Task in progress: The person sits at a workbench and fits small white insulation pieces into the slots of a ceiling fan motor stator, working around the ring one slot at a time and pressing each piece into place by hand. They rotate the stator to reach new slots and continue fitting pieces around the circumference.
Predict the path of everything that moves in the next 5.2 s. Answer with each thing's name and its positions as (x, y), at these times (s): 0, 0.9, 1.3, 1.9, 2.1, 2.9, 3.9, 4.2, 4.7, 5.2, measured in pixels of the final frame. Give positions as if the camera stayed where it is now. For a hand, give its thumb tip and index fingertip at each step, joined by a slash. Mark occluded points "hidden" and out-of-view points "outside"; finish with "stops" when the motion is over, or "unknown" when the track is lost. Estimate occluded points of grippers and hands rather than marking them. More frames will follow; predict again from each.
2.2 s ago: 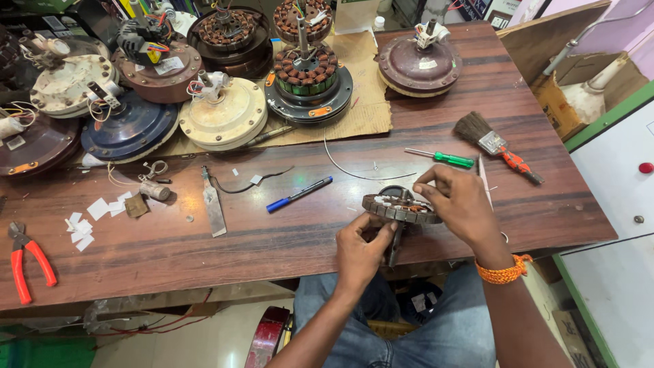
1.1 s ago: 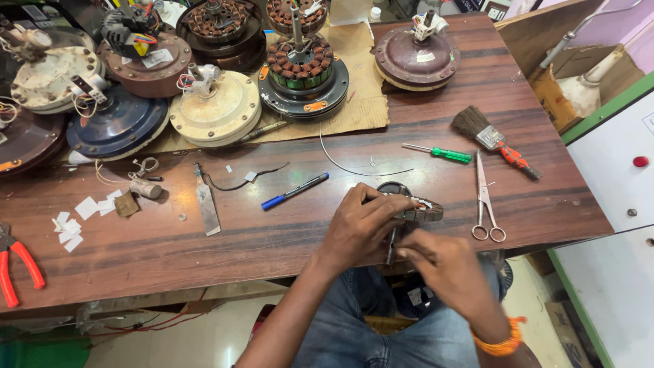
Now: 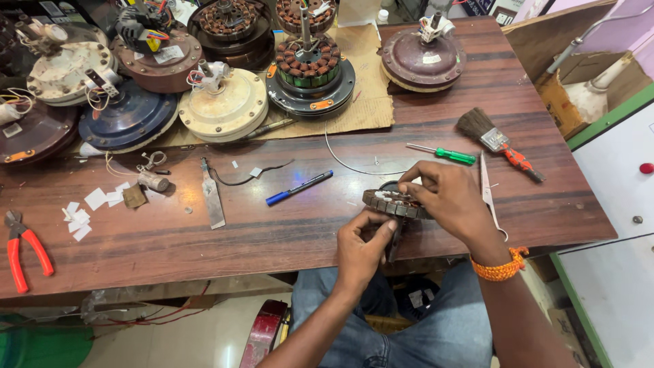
fan motor stator with shaft and white slot insulation: (399, 205) (439, 195) (439, 192) (430, 189) (429, 193) (431, 191) (407, 198) (409, 198) (410, 205) (409, 209)
left hand: (393, 223)/(393, 226) (414, 207)/(430, 188) (420, 202)/(429, 182) (410, 196)/(431, 175) (407, 208)/(430, 191) (220, 266)/(216, 266) (405, 223)/(396, 217) (399, 217)/(397, 215) (404, 227)/(413, 194) (399, 225)/(410, 200)
right hand: (402, 186)/(405, 180) (458, 193)/(460, 193) (449, 206)/(452, 206) (420, 230)/(420, 225) (416, 230)/(416, 227) (429, 229)/(432, 227) (415, 200)/(417, 194) (413, 185)/(415, 182) (452, 196)/(447, 196) (414, 245)/(417, 239)

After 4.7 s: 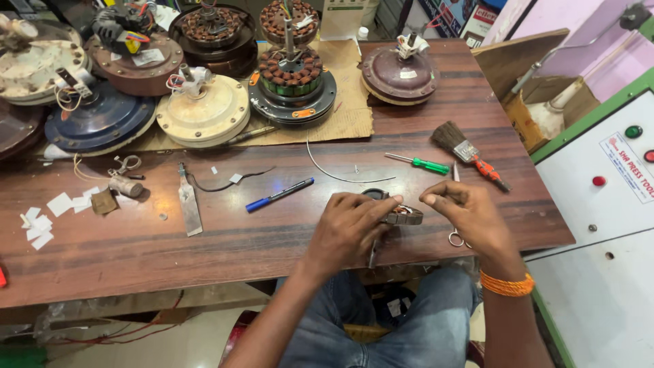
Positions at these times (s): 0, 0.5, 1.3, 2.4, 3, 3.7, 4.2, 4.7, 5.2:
fan motor stator with shaft and white slot insulation: (390, 212) (390, 215) (379, 213) (387, 217) (385, 215) (378, 219) (373, 216) (380, 213) (382, 222)
left hand: (385, 232)/(394, 199) (381, 230)/(391, 205) (371, 237)/(368, 229) (384, 232)/(388, 199) (378, 227)/(384, 204) (370, 253)/(372, 245) (371, 235)/(371, 239) (375, 230)/(371, 227) (379, 232)/(390, 209)
right hand: (429, 202)/(425, 202) (395, 250)/(397, 244) (394, 228)/(402, 223) (425, 201)/(421, 200) (389, 251)/(386, 241) (405, 253)/(408, 245) (383, 207)/(385, 202) (404, 195)/(406, 197) (414, 237)/(412, 238)

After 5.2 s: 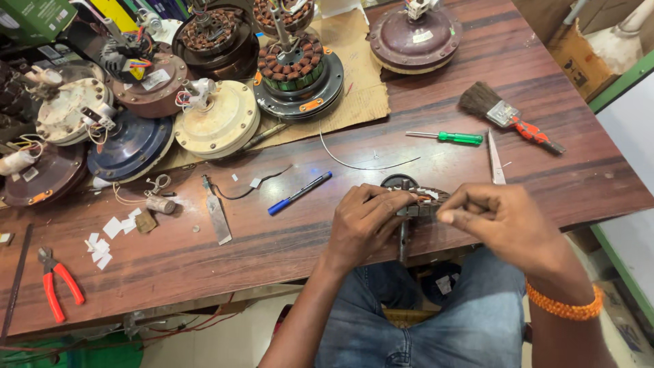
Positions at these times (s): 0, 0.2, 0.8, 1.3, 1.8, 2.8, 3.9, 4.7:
fan motor stator with shaft and white slot insulation: (413, 203) (411, 203) (408, 199) (402, 201) (409, 199) (410, 197) (398, 191) (413, 194)
left hand: (406, 218)/(413, 194) (405, 217)/(411, 194) (414, 245)/(425, 225) (403, 231)/(397, 226) (401, 215)/(396, 214) (397, 209)/(420, 181) (401, 210)/(398, 216) (409, 211)/(419, 176)
right hand: (445, 219)/(444, 220) (437, 229)/(437, 231) (417, 247)/(419, 243) (418, 213)/(423, 205) (441, 172)/(441, 171) (418, 236)/(407, 227) (407, 180)/(407, 172) (463, 191)/(462, 193)

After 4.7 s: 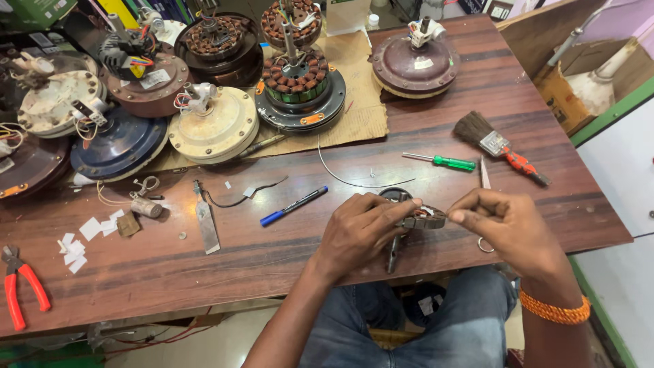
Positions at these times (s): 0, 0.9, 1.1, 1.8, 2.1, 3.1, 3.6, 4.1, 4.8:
fan motor stator with shaft and white slot insulation: (409, 217) (408, 215) (408, 213) (395, 212) (401, 211) stops
left hand: (404, 233)/(417, 200) (402, 229)/(414, 205) (402, 254)/(420, 228) (396, 241)/(390, 237) (400, 232)/(400, 232) (399, 230)/(406, 204) (401, 228)/(406, 205) (396, 255)/(400, 246) (397, 226)/(399, 226)
right hand: (455, 217)/(454, 218) (411, 254)/(415, 249) (405, 252)/(406, 248) (412, 215)/(418, 209) (404, 196)/(406, 197) (461, 236)/(460, 236) (412, 263)/(412, 257) (418, 266)/(416, 257) (424, 192)/(426, 191)

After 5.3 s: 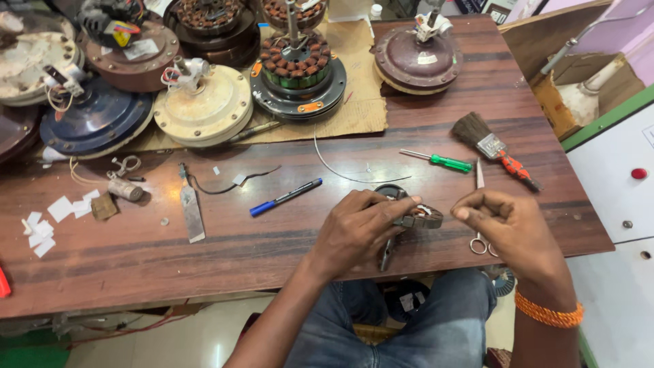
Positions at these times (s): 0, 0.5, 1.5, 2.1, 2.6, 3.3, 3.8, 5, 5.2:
fan motor stator with shaft and white slot insulation: (407, 214) (404, 212) (398, 210) (396, 210) (398, 212) (403, 212) (405, 213) (395, 210) (393, 209)
left hand: (399, 233)/(416, 199) (399, 230)/(410, 207) (389, 244)/(393, 237) (389, 233)/(392, 229) (389, 237)/(390, 232) (401, 237)/(402, 217) (400, 231)/(412, 206) (394, 241)/(389, 233) (394, 233)/(391, 229)
right hand: (459, 212)/(456, 214) (434, 237)/(432, 235) (426, 245)/(429, 238) (401, 196)/(402, 197) (406, 189)/(407, 191) (460, 198)/(457, 200) (440, 251)/(434, 247) (412, 220)/(417, 214) (404, 201)/(406, 197)

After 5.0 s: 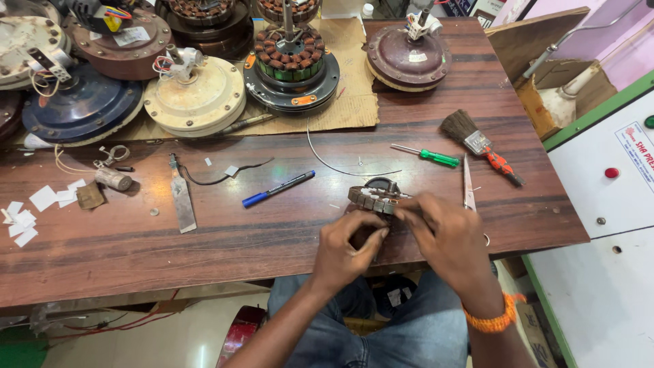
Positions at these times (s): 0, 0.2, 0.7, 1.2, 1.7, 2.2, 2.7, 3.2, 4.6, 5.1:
fan motor stator with shaft and white slot insulation: (385, 201) (384, 202) (390, 204) (398, 206) (396, 206) (390, 205) (390, 205) (397, 205) (381, 207) (388, 209)
left hand: (384, 232)/(380, 224) (384, 225)/(381, 221) (381, 221)/(380, 221) (392, 225)/(401, 198) (390, 234)/(400, 206) (389, 245)/(386, 240) (384, 222)/(382, 222) (386, 224)/(402, 201) (380, 230)/(379, 232) (381, 226)/(381, 232)
right hand: (402, 211)/(407, 206) (394, 193)/(396, 190) (401, 188)/(403, 190) (463, 204)/(459, 205) (393, 268)/(397, 264) (417, 252)/(418, 244) (404, 188)/(407, 185) (440, 212)/(437, 214) (391, 195)/(391, 189) (399, 190)/(398, 191)

